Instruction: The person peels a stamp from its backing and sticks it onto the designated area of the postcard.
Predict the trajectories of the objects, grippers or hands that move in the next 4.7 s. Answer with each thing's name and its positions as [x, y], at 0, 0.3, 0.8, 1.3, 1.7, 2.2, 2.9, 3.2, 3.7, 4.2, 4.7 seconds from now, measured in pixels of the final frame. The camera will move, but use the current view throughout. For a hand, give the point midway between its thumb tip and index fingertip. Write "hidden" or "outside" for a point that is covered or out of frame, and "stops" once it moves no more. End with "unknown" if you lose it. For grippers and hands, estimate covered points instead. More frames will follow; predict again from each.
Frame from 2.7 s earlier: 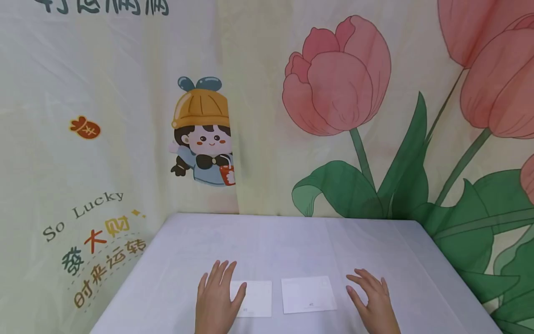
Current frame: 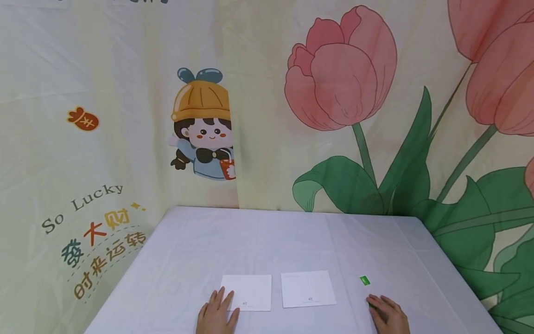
green stamp: [371, 305] [371, 306] hidden hidden hidden hidden [358, 313] [348, 312] [331, 302] [319, 296] [309, 297]
translucent stamp backing: hidden hidden hidden hidden hidden hidden [358, 313] [348, 312] [331, 302] [319, 296] [309, 297]
right hand: [354, 301] [354, 303] [352, 302] [349, 303] [349, 306] [348, 306] [342, 304] [331, 301] [316, 293] [307, 285] [298, 284]

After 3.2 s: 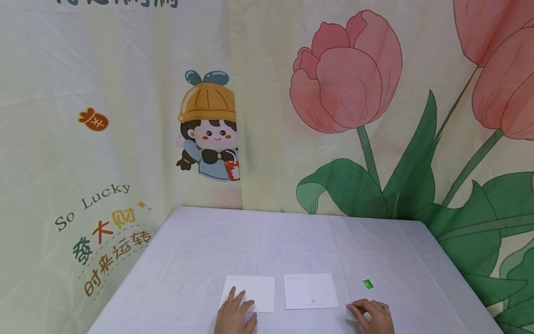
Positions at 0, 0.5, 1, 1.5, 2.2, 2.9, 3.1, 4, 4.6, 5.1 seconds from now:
green stamp: [350, 315] [334, 304] [323, 298] [312, 298] [308, 300] [303, 294] [303, 296] [307, 299] [307, 300] [306, 303]
translucent stamp backing: [350, 315] [334, 304] [323, 298] [312, 298] [308, 300] [303, 294] [303, 296] [307, 299] [307, 300] [306, 303]
left hand: [241, 305] [249, 294] [273, 294] [291, 294] [292, 297] [284, 288] [284, 287] [290, 299] stops
right hand: [334, 303] [319, 294] [310, 287] [301, 285] [298, 288] [294, 289] [293, 291] [297, 286] [297, 287] [292, 291]

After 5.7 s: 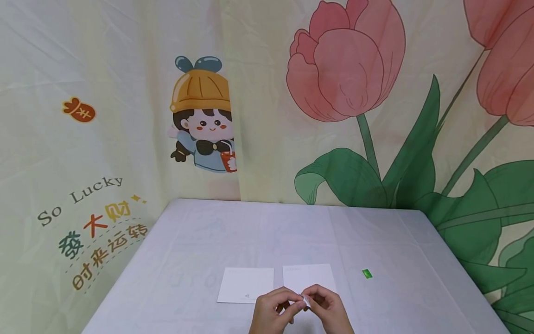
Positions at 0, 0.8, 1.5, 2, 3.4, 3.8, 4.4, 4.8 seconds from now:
translucent stamp backing: [306, 302] [307, 301] [304, 301] [306, 300] [309, 292] [312, 292] [317, 291] [337, 292]
right hand: [288, 292] [288, 290] [290, 291] [291, 290] [299, 283] [302, 282] [307, 280] [326, 282]

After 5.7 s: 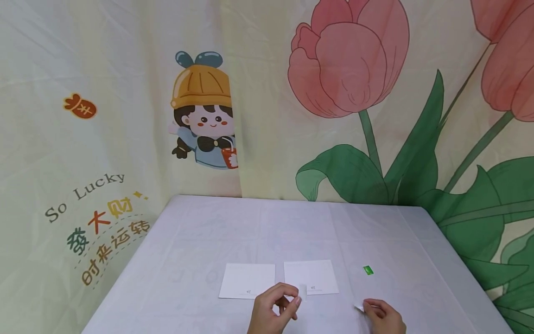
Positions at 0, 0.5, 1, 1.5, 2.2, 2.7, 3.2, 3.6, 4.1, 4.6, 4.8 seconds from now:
green stamp: [302, 290] [303, 291] [304, 291] [304, 291] [305, 293] [305, 295] [306, 297] [307, 297] [308, 298] stops
right hand: [350, 300] [353, 301] [353, 304] [356, 302] [336, 285] [302, 286] [297, 289] [298, 289] [299, 291] [298, 294] [298, 296]

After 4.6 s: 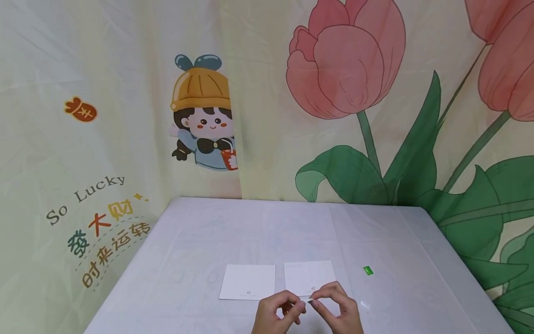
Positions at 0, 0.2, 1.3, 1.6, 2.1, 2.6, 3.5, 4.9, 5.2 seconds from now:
green stamp: [308, 301] [308, 302] [302, 303] [302, 303] [295, 297] [281, 274] [270, 263] [268, 271] [269, 271]
left hand: [289, 300] [288, 299] [283, 291] [283, 291] [278, 284] [263, 264] [253, 255] [251, 264] [251, 264]
right hand: [298, 294] [297, 296] [293, 300] [292, 300] [285, 296] [271, 273] [261, 263] [260, 272] [260, 272]

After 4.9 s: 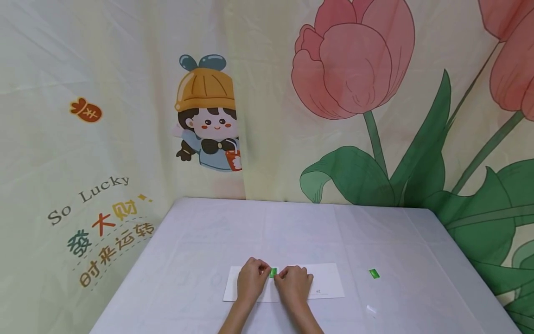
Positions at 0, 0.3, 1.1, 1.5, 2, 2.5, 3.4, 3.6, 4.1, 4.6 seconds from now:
left hand: [256, 265] [256, 265] [255, 266] [253, 264] [253, 261] [253, 261] [234, 273] [236, 276] stops
right hand: [264, 274] [264, 274] [264, 275] [264, 275] [264, 275] [264, 275] [253, 272] stops

